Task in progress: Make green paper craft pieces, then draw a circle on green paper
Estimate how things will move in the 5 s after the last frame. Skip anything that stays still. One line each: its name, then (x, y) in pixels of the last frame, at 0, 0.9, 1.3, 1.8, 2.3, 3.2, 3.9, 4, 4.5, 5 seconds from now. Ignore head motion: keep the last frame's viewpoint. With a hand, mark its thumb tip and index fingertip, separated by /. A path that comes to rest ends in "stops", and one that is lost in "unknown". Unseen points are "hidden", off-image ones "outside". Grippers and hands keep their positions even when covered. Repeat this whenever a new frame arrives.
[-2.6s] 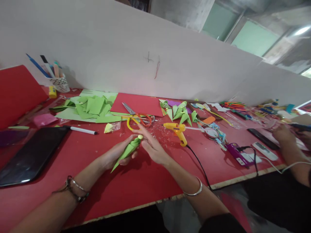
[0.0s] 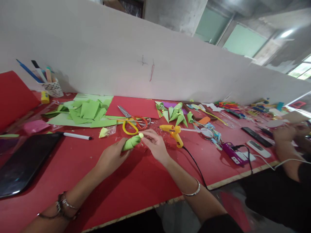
green folded paper cone: (131, 143) (134, 143) (135, 150) (132, 147) (130, 145) stops
left hand: (131, 149)/(129, 146) (133, 150)/(134, 144) (137, 153)/(133, 150) (134, 151)/(130, 145) (132, 149)/(127, 148) (135, 152)/(134, 144) (133, 151)/(132, 143) (132, 150)/(131, 143) (130, 150)/(129, 144) (130, 151)/(130, 137)
right hand: (142, 139)/(139, 133) (142, 140)/(135, 132) (145, 140)/(140, 131) (151, 136)/(142, 128) (146, 139)/(142, 128) (142, 139)/(136, 137) (140, 142)/(138, 137) stops

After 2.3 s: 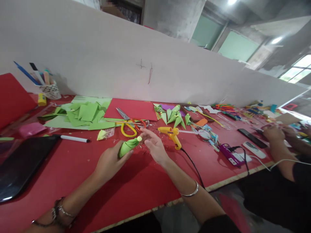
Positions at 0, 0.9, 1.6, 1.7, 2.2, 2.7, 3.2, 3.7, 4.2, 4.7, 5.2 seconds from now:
left hand: (131, 151)/(125, 150) (134, 154)/(132, 146) (131, 153)/(131, 146) (131, 152)/(130, 145) (129, 152)/(128, 146) (128, 153)/(128, 139) (128, 153)/(129, 139) (130, 154)/(130, 136) (131, 155)/(130, 136) (131, 155)/(125, 155) (132, 151)/(127, 148)
right hand: (144, 141)/(140, 130) (141, 141)/(134, 139) (138, 144)/(136, 139) (139, 142)/(137, 138) (139, 141)/(134, 138) (138, 143)/(134, 140) (139, 141)/(135, 139) (138, 142)/(136, 139) (137, 145)/(136, 137) (138, 143)/(134, 139) (136, 146)/(133, 137)

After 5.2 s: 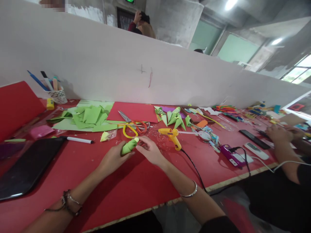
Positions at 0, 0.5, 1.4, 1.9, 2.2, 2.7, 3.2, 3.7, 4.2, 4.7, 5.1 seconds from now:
green folded paper cone: (129, 147) (132, 146) (131, 149) (134, 155) stops
small clear bag of yellow pieces: (108, 136) (108, 136) (108, 136) (112, 135) (113, 137) (129, 150) (134, 144) (134, 147) stops
left hand: (134, 151)/(129, 149) (133, 149)/(136, 146) (132, 147)/(133, 159) (117, 141)/(115, 132) (122, 143)/(117, 137) (134, 151)/(133, 139) (131, 142)/(135, 138) (132, 142)/(136, 144) (133, 142)/(134, 146) (134, 145)/(135, 151) (133, 143)/(134, 150)
right hand: (137, 146)/(134, 137) (135, 150)/(132, 143) (137, 150)/(135, 144) (135, 152)/(139, 153) (138, 146)/(138, 147) (134, 151)/(128, 149) (141, 143)/(135, 143) (136, 148)/(134, 148) (137, 148)/(134, 146) (137, 148)/(135, 146) (143, 141)/(140, 141)

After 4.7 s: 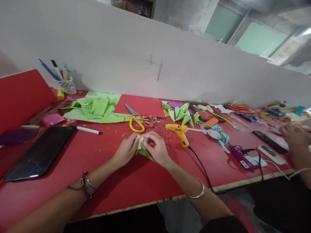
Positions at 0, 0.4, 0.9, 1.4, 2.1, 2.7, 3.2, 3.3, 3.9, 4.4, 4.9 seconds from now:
green folded paper cone: (144, 153) (144, 153) (144, 153) (144, 153) (144, 153) (144, 153) (144, 153) (144, 153) (144, 153) (143, 149) (142, 141)
small clear bag of yellow pieces: (142, 142) (143, 140) (141, 140) (142, 140) (141, 139) (134, 132) (128, 128) (128, 129) (125, 131) (127, 133) (127, 133)
left hand: (140, 139)/(140, 145) (139, 137)/(139, 144) (137, 136)/(138, 142) (138, 136)/(137, 142) (137, 136)/(137, 141) (130, 129)/(131, 134) (124, 127)/(124, 130) (124, 127)/(124, 130) (122, 129)/(121, 129) (140, 150)/(139, 140) (139, 144)/(139, 138)
right hand: (143, 142)/(141, 140) (150, 135)/(146, 135) (148, 136)/(147, 134) (151, 134)/(151, 137) (151, 134)/(148, 132) (153, 135)/(149, 132) (152, 135)/(149, 135) (152, 134)/(150, 134) (148, 136)/(147, 134) (147, 137)/(145, 135) (147, 139)/(143, 137)

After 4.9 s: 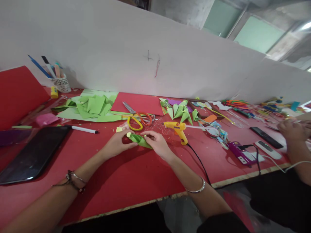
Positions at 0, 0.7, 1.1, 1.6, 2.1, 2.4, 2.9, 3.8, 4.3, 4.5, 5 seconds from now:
green folded paper cone: (139, 140) (133, 139) (135, 140) (133, 143) (132, 144) (133, 144) (132, 144) (134, 142) (144, 131) (144, 142) (144, 142)
small clear bag of yellow pieces: (121, 129) (121, 129) (121, 129) (121, 129) (121, 129) (121, 129) (121, 129) (121, 129) (122, 131) (124, 131) (138, 133)
left hand: (137, 143)/(137, 136) (132, 129)/(137, 131) (133, 132)/(141, 137) (135, 133)/(142, 141) (134, 132)/(141, 140) (136, 133)/(142, 141) (136, 132)/(142, 142) (133, 133)/(139, 137) (130, 132)/(124, 120) (128, 135)/(124, 127) (139, 142)/(138, 127)
right hand: (145, 138)/(141, 135) (145, 136)/(143, 134) (145, 136)/(144, 135) (144, 138)/(140, 137) (144, 139)/(140, 137) (144, 140)/(140, 140) (143, 141)/(140, 140) (139, 146)/(144, 125) (144, 138)/(149, 123) (148, 134)/(151, 124) (145, 137)/(146, 132)

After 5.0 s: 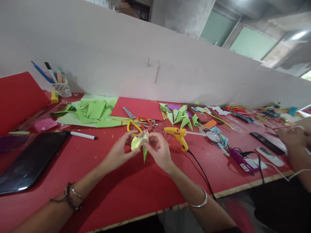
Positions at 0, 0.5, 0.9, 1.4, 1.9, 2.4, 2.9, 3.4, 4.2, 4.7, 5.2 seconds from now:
small clear bag of yellow pieces: (139, 141) (136, 141) (137, 140) (135, 142) (136, 146) (135, 146) (137, 149) (137, 150) (139, 145) (129, 137) (112, 126)
left hand: (139, 149)/(139, 133) (139, 146)/(141, 142) (135, 140)/(133, 152) (128, 134)/(126, 147) (129, 138)/(123, 150) (129, 138)/(123, 150) (132, 142)/(129, 154) (134, 145)/(130, 159) (138, 143)/(135, 154) (130, 135)/(127, 146) (115, 128)/(111, 136)
right hand: (145, 144)/(146, 138) (144, 145)/(142, 140) (147, 142)/(147, 144) (146, 141)/(139, 146) (141, 149)/(134, 146) (142, 149)/(133, 141) (138, 151)/(133, 146) (137, 152)/(134, 152) (146, 143)/(143, 143) (149, 138)/(144, 136) (145, 142)/(147, 142)

